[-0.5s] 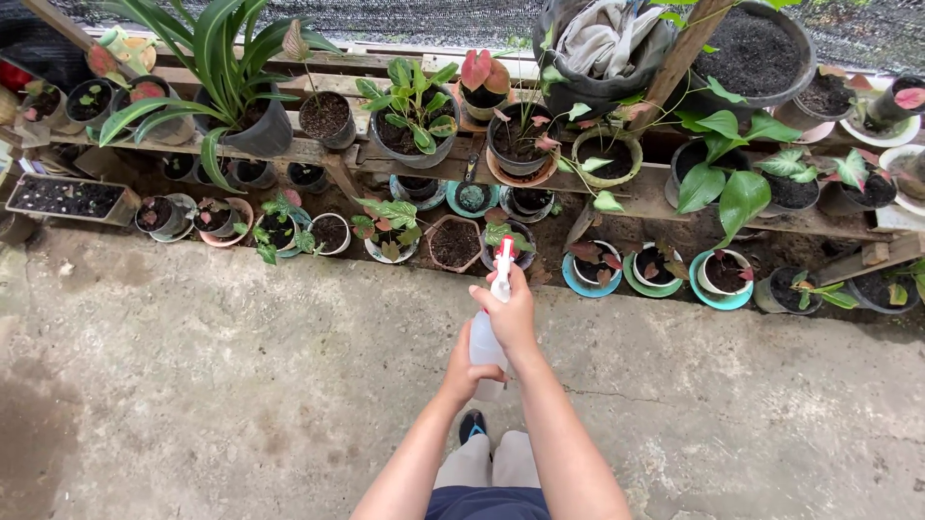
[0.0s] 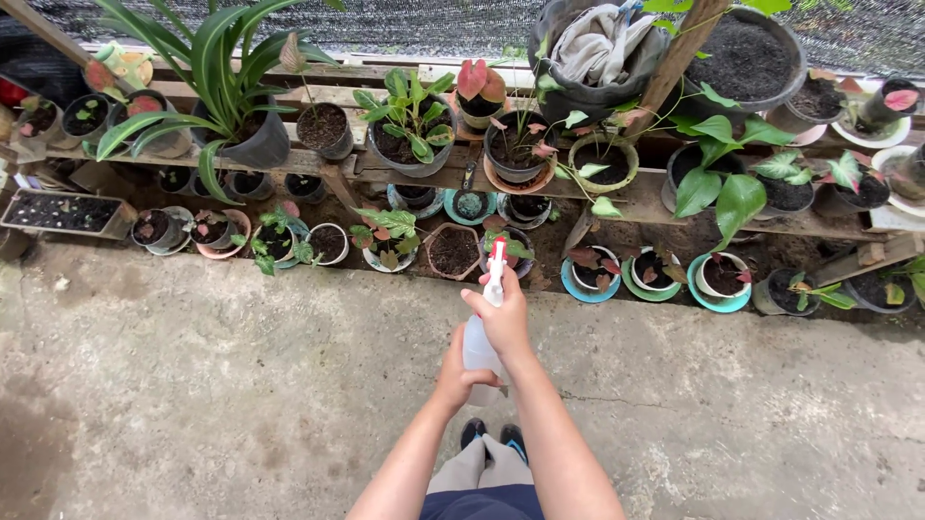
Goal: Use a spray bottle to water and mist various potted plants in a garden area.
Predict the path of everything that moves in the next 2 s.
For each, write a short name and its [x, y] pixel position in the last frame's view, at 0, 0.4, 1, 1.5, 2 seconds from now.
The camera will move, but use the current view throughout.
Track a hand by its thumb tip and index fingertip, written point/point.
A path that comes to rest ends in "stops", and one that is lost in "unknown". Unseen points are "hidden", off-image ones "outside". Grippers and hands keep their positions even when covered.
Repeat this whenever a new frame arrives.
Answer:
translucent spray bottle with red nozzle: [481, 342] [504, 355] [516, 384] [538, 397] [532, 394]
left hand: [499, 382]/[482, 331] [525, 394]/[508, 346] [534, 421]/[514, 373] [559, 435]/[539, 388] [554, 433]/[531, 385]
right hand: [465, 291]/[488, 267] [485, 307]/[504, 290] [495, 337]/[516, 314] [532, 358]/[556, 330] [524, 355]/[541, 326]

